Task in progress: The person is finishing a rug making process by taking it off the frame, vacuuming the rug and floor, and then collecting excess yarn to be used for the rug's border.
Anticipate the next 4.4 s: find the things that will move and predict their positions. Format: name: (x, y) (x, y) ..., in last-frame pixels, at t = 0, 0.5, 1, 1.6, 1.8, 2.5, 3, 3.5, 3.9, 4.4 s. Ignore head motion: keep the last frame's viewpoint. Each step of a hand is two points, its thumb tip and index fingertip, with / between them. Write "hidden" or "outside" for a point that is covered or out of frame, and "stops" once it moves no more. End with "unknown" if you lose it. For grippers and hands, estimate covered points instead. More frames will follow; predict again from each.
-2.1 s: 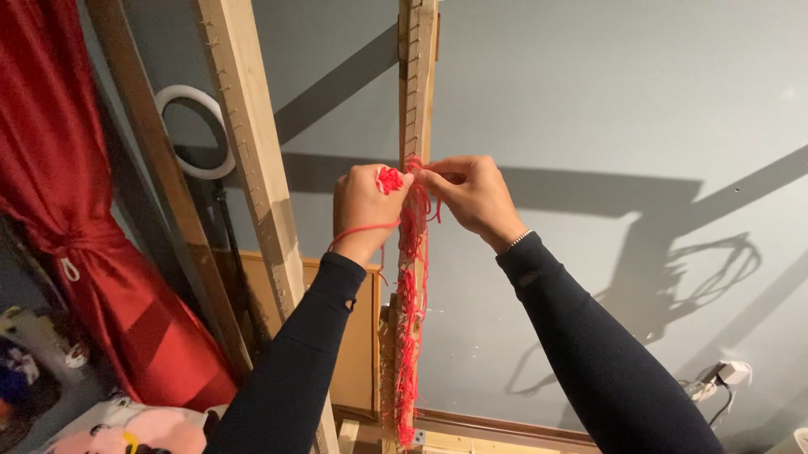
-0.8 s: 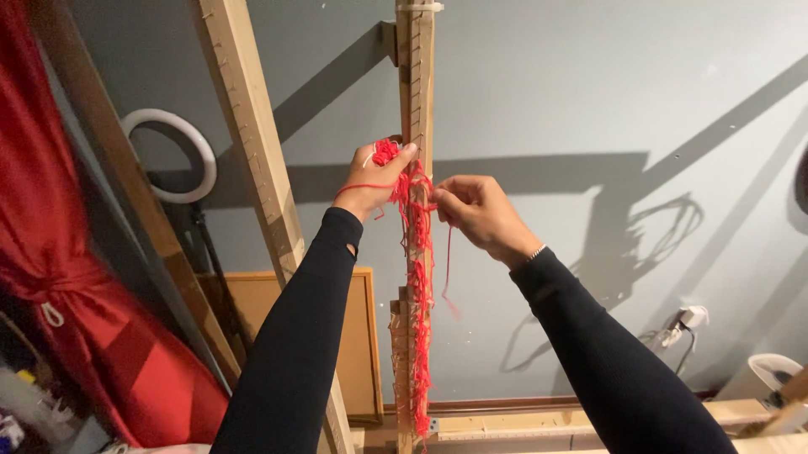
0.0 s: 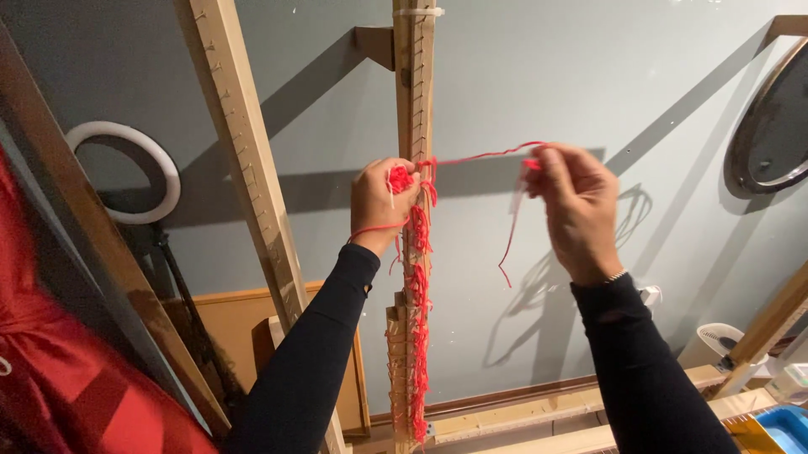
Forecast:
wad of red yarn: (399, 179) (396, 180) (395, 174) (393, 234) (414, 257) (479, 316) (470, 314) (435, 354) (443, 351) (465, 364)
loose red yarn strands: (530, 170) (428, 195) (414, 211) (414, 264) (423, 271) stops
left hand: (414, 172)/(407, 169) (413, 175)/(406, 173) (413, 165)/(406, 165) (402, 200)/(425, 211) (418, 222)/(432, 239) (466, 346)/(445, 311) (406, 371)/(439, 370) (410, 332)/(435, 314) (423, 320)/(437, 319) (471, 348)/(471, 325)
right hand: (545, 155)/(531, 150) (432, 171)/(434, 164) (418, 180)/(417, 188) (415, 239)/(409, 234) (454, 234)/(426, 234) (482, 283)/(478, 299) (464, 278)/(463, 286) (449, 337)/(433, 332) (491, 341)/(455, 331) (481, 338)/(459, 346)

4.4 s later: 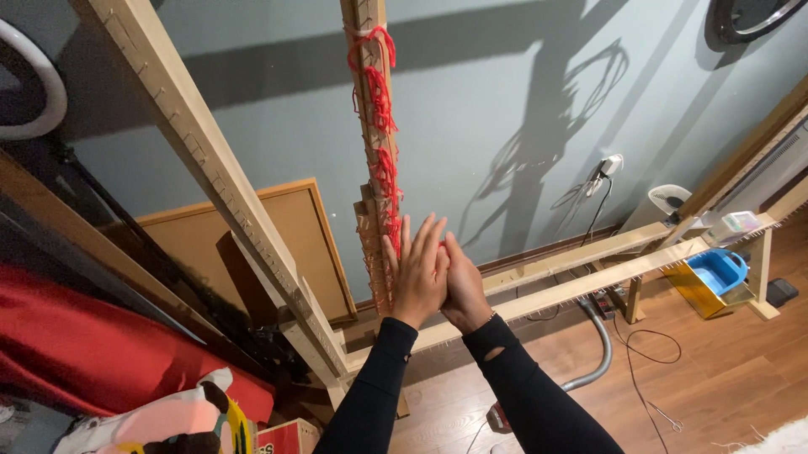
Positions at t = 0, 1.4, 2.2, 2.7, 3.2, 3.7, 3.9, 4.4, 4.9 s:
wad of red yarn: (437, 262) (330, 146) (334, 89) (332, 101) (329, 94) (338, 107) (338, 109) (355, 135) (353, 139)
loose red yarn strands: (384, 158) (384, 158) (345, 122) (413, 116) (368, 108) (354, 119) (372, 106) (381, 151) (391, 144)
left hand: (443, 246)/(441, 221) (350, 122)/(355, 121) (359, 65)/(348, 58) (351, 91)/(339, 66) (350, 86)/(346, 86) (360, 99)/(348, 83) (357, 93)/(346, 90) (367, 131)/(362, 107) (368, 135)/(365, 118)
right hand: (453, 234)/(429, 244) (427, 79)/(428, 96) (355, 120)/(350, 115) (467, 63)/(480, 88) (375, 86)/(381, 97) (367, 103)/(361, 113) (388, 95)/(387, 108) (410, 142)/(414, 150) (394, 139)/(402, 133)

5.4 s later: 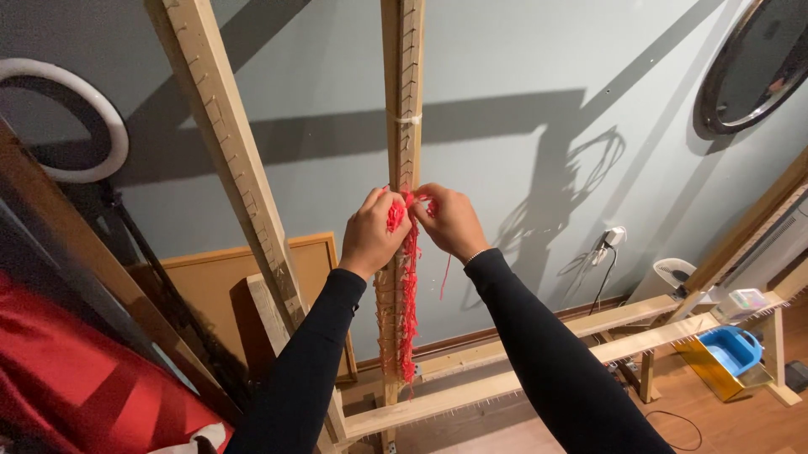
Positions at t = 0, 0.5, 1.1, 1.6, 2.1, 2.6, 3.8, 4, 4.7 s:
wad of red yarn: (395, 214) (391, 211) (388, 232) (388, 228) (386, 233) (387, 239) (381, 233) (388, 234) (393, 237)
loose red yarn strands: (417, 214) (420, 221) (442, 230) (423, 230) (419, 234) (423, 246) (420, 248) (422, 246) (437, 237)
left hand: (406, 214)/(399, 204) (402, 207)/(397, 195) (401, 228)/(395, 212) (401, 223)/(394, 214) (400, 227)/(387, 208) (395, 238)/(394, 221) (396, 227)/(392, 220) (394, 231)/(387, 211) (398, 234)/(393, 218)
right hand: (414, 204)/(420, 198) (409, 220)/(406, 226) (452, 201)/(452, 211) (417, 222)/(417, 233) (424, 221)/(411, 228) (417, 236)/(413, 249) (433, 219)/(432, 224) (428, 222)/(429, 225) (434, 219)/(438, 216)

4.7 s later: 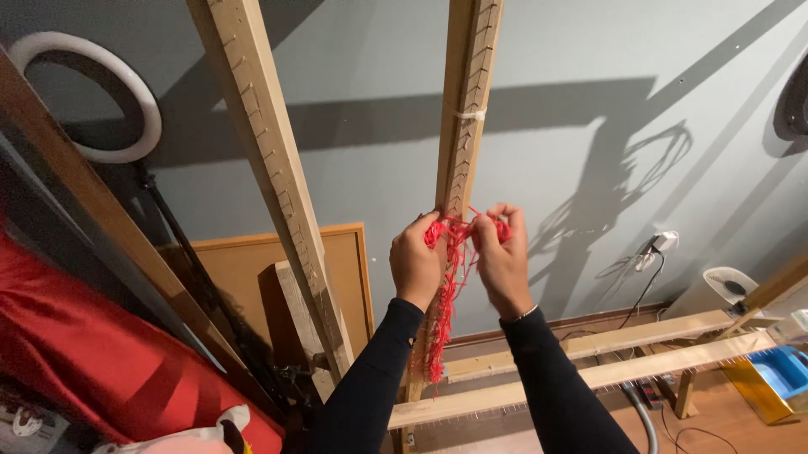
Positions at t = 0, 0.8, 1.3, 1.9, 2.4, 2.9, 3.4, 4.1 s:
wad of red yarn: (433, 233) (434, 233) (430, 233) (427, 238) (427, 241) (448, 256) (420, 224) (427, 230)
loose red yarn strands: (480, 235) (465, 237) (462, 235) (491, 246) (479, 242) (475, 243) (467, 244) (482, 245)
left hand: (439, 230)/(435, 212) (444, 224)/(438, 211) (441, 223)/(437, 214) (439, 229)/(432, 219) (440, 229)/(434, 228) (466, 255)/(469, 261) (442, 215)/(427, 209) (445, 220)/(438, 218)
right hand: (482, 217)/(486, 214) (457, 221)/(458, 231) (462, 216)/(466, 217) (508, 230)/(503, 240) (466, 231)/(472, 231) (455, 230)/(457, 251) (464, 225)/(457, 241) (482, 229)/(480, 241)

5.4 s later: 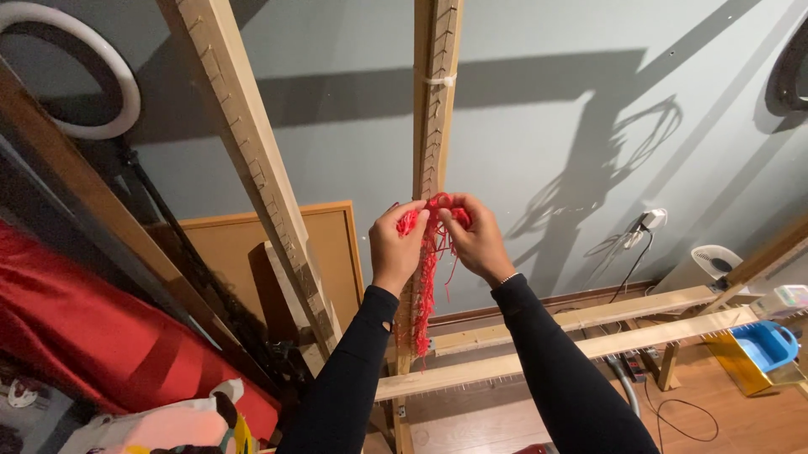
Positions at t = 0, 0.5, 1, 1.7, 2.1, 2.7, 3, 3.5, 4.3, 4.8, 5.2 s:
wad of red yarn: (407, 223) (404, 229) (415, 231) (416, 239) (413, 244) (420, 246) (417, 248) (415, 245) (408, 247) (413, 252) (429, 260)
loose red yarn strands: (454, 219) (461, 223) (450, 231) (446, 236) (460, 242) (442, 246) (442, 244) (441, 245) (437, 245) (423, 254) (412, 297)
left hand: (425, 211)/(421, 202) (419, 216)/(418, 207) (424, 227)/(423, 216) (424, 236)/(420, 228) (418, 241)/(419, 226) (420, 243)/(419, 234) (425, 247)/(420, 232) (424, 239)/(421, 232) (428, 235)/(421, 233) (427, 247)/(424, 237) (407, 231)/(430, 234)
right hand: (441, 209)/(438, 203) (449, 214)/(448, 213) (439, 224)/(440, 217) (437, 226)/(435, 225) (452, 229)/(451, 225) (431, 238)/(434, 233) (432, 237)/(432, 235) (432, 238)/(431, 232) (432, 239)/(430, 236) (450, 221)/(447, 220) (444, 224)/(436, 247)

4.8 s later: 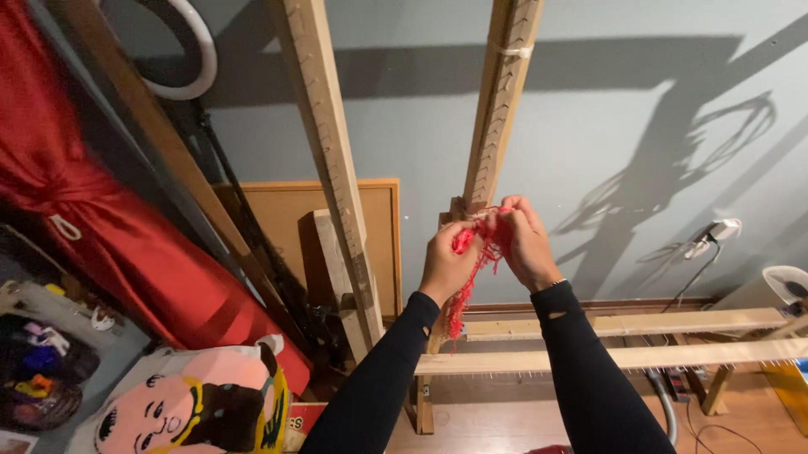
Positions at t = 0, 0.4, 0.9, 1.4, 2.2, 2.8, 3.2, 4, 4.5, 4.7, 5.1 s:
wad of red yarn: (463, 240) (478, 250) (493, 242) (524, 237) (523, 243) (524, 256) (497, 248) (500, 245) (496, 246) (496, 247) (507, 259)
loose red yarn strands: (495, 235) (480, 276) stops
left hand: (478, 236)/(476, 226) (460, 218)/(482, 223) (480, 217)/(507, 225) (492, 207)/(516, 211) (492, 221)/(506, 227) (456, 234)/(454, 226) (463, 237)/(459, 235) (473, 242)/(472, 232) (468, 239)/(469, 235) (467, 239)/(468, 236) (469, 257)/(469, 248)
right hand: (505, 213)/(502, 211) (499, 215)/(487, 237) (496, 222)/(496, 220) (509, 225)/(503, 218) (543, 220)/(533, 214) (512, 233)/(507, 234) (479, 242)/(479, 243) (481, 241)/(478, 238) (476, 241)/(477, 237) (475, 242)/(475, 239) (491, 247)/(488, 245)

